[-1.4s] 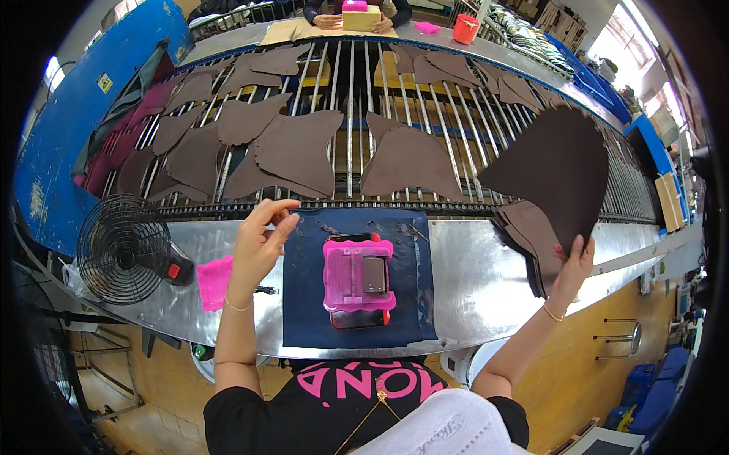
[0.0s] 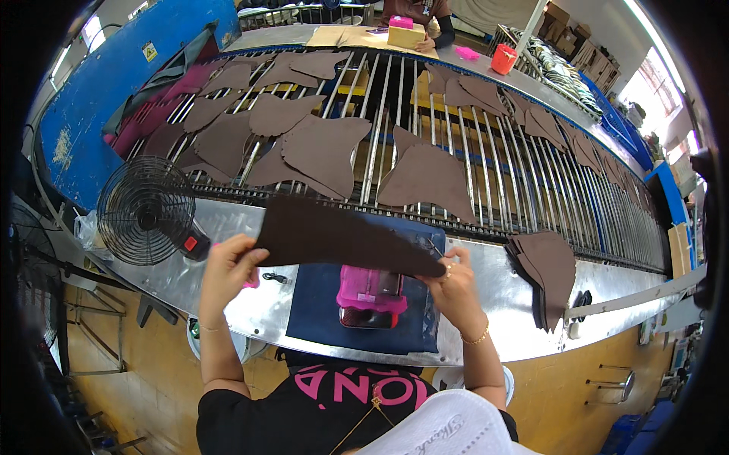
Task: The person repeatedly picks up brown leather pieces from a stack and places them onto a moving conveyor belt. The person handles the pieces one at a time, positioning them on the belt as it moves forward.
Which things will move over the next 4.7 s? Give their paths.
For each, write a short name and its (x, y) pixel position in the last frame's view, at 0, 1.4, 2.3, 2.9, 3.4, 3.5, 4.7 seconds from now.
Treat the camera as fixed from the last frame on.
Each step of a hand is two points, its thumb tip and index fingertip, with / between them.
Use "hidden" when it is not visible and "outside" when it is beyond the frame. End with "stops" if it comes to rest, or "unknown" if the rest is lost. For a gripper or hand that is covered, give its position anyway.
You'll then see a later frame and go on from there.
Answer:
brown leather piece: (342, 237) (477, 202) (430, 155) (405, 153) stops
brown leather piece: (549, 267) (549, 267) (549, 267) (549, 267) (555, 267) (555, 266) (382, 165)
left hand: (263, 254)/(262, 257) (489, 152)/(484, 146) (278, 215)/(261, 186) (269, 201)/(277, 213) (256, 212)/(268, 235) (264, 213)/(271, 235) (265, 200)/(263, 184)
right hand: (424, 275)/(417, 267) (509, 239)/(509, 230) (451, 173)/(454, 178) (570, 314)/(566, 314) (554, 303)/(566, 312) (556, 303)/(572, 308) (429, 241)/(441, 221)

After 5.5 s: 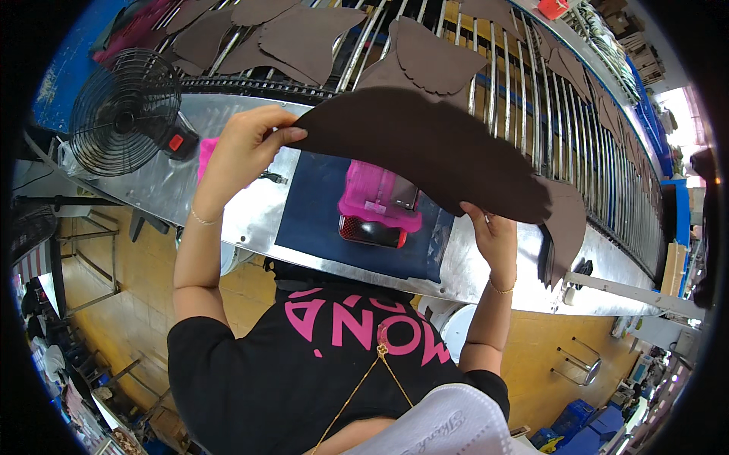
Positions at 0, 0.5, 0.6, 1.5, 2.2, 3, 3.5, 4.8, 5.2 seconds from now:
brown leather piece: (421, 146) (347, 86) (351, 123) (565, 222) outside (356, 7) stops
brown leather piece: (566, 225) (566, 225) (566, 225) (566, 225) (566, 225) (566, 225) (567, 218) (406, 141) (494, 232)
left hand: (290, 129)/(292, 120) (209, 102)/(210, 91) (228, 117)/(229, 106) (521, 194)/(582, 143) (383, 18)/(381, 10) (346, 6)/outside (282, 48)/(278, 31) (279, 130)/(281, 120) (415, 187)/(419, 178)
right hand: (470, 203)/(466, 191) (437, 182)/(412, 154) (447, 190)/(423, 165) (601, 292)/(604, 285) (586, 251)/(597, 243) (565, 257)/(571, 260) (556, 254)/(568, 268) (461, 208)/(455, 194) (524, 267)/(523, 254)

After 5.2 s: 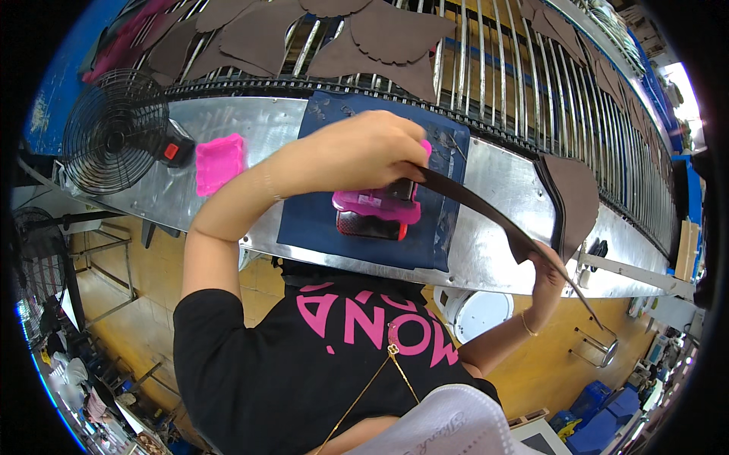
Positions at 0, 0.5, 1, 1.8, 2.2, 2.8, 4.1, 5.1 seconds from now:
brown leather piece: (501, 222) (598, 190) (447, 20) (358, 37) stops
brown leather piece: (574, 199) (574, 199) (574, 199) (574, 199) (576, 205) (577, 202) (422, 37) (524, 196)
left hand: (413, 178)/(417, 167) (606, 146)/(613, 111) (399, 2)/(400, 2) (353, 42)/(341, 34) (317, 84)/(308, 69) (326, 115)/(311, 77) (221, 59)/(224, 40) (390, 157)/(390, 150)
right hand: (536, 255)/(535, 241) (619, 277)/(626, 268) (586, 262)/(594, 259) (574, 246)/(575, 258) (573, 244)/(575, 256) (571, 234)/(576, 254) (453, 151)/(462, 140) (515, 247)/(518, 245)

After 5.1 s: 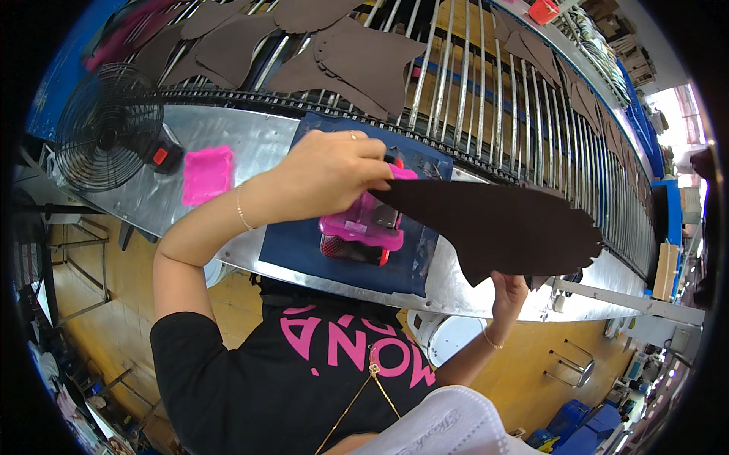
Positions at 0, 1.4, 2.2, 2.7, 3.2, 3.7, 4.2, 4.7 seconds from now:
brown leather piece: (501, 225) (461, 103) stops
brown leather piece: hidden (549, 224) (545, 129) (351, 97) (476, 225) (536, 270) (581, 201) (568, 194)
left hand: (376, 186)/(377, 178) (277, 127)/(276, 91) (336, 118)/(318, 54) (201, 120)/(206, 117) (348, 168)/(349, 160) (478, 180)/(480, 173) (506, 95)/(513, 83) (519, 103)/(527, 83)
right hand: (491, 273)/(494, 271) (539, 254)/(552, 271) (546, 198)/(547, 200) (394, 199)/(392, 188) (475, 260)/(479, 251) (543, 310)/(546, 307) (589, 249)/(594, 254) (617, 244)/(617, 247)

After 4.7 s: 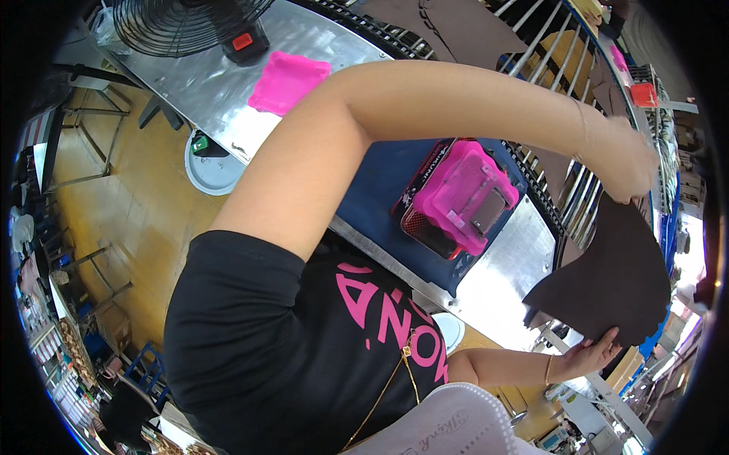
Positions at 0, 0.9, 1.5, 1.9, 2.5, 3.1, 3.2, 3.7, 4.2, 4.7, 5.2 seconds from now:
brown leather piece: (615, 279) (538, 111) (531, 98) stops
left hand: (623, 194)/(633, 180) (425, 182)/(454, 121) (439, 192)/(469, 140) (446, 187)/(470, 145) (454, 178)/(473, 146) (464, 171)/(480, 152) (465, 165)/(480, 151) (456, 132)/(467, 122) (416, 95)/(422, 82) (419, 89)/(416, 84) (415, 69)/(417, 57)
right hand: (617, 332)/(615, 334) (572, 163)/(569, 164) (483, 258)/(492, 239) (464, 258)/(482, 239) (461, 259)/(481, 245) (457, 265)/(478, 250) (457, 263)/(479, 247) (457, 260)/(478, 246) (456, 257)/(477, 242) (489, 269)/(502, 259) (536, 298)/(538, 297)

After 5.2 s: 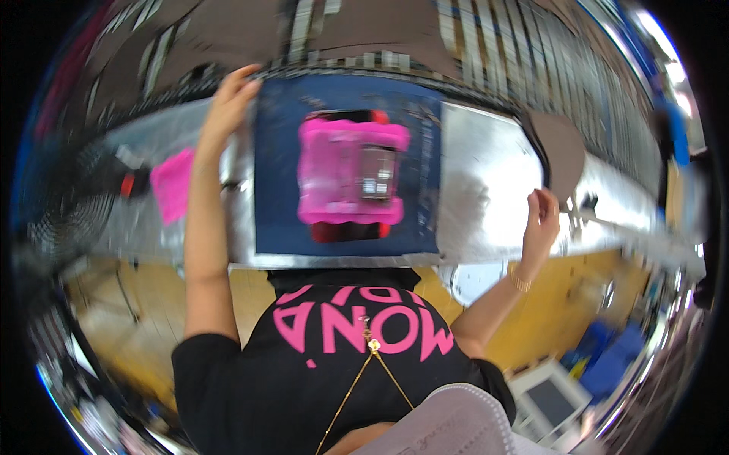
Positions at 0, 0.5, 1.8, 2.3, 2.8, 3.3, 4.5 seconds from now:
brown leather piece: (562, 154) (554, 151) (351, 48) (391, 126) (557, 200) (499, 18) outside
left hand: (258, 83)/(256, 70) (223, 88)/(229, 80) (124, 113)/(129, 89) (235, 151)/(235, 144) (433, 159)/(429, 143) unknown
right hand: (534, 195)/(537, 192) (551, 191)/(560, 205) (413, 148)/(429, 134) (459, 182)/(458, 172) (544, 254)/(548, 253) (525, 67)/(525, 71) (551, 188)/(562, 204)

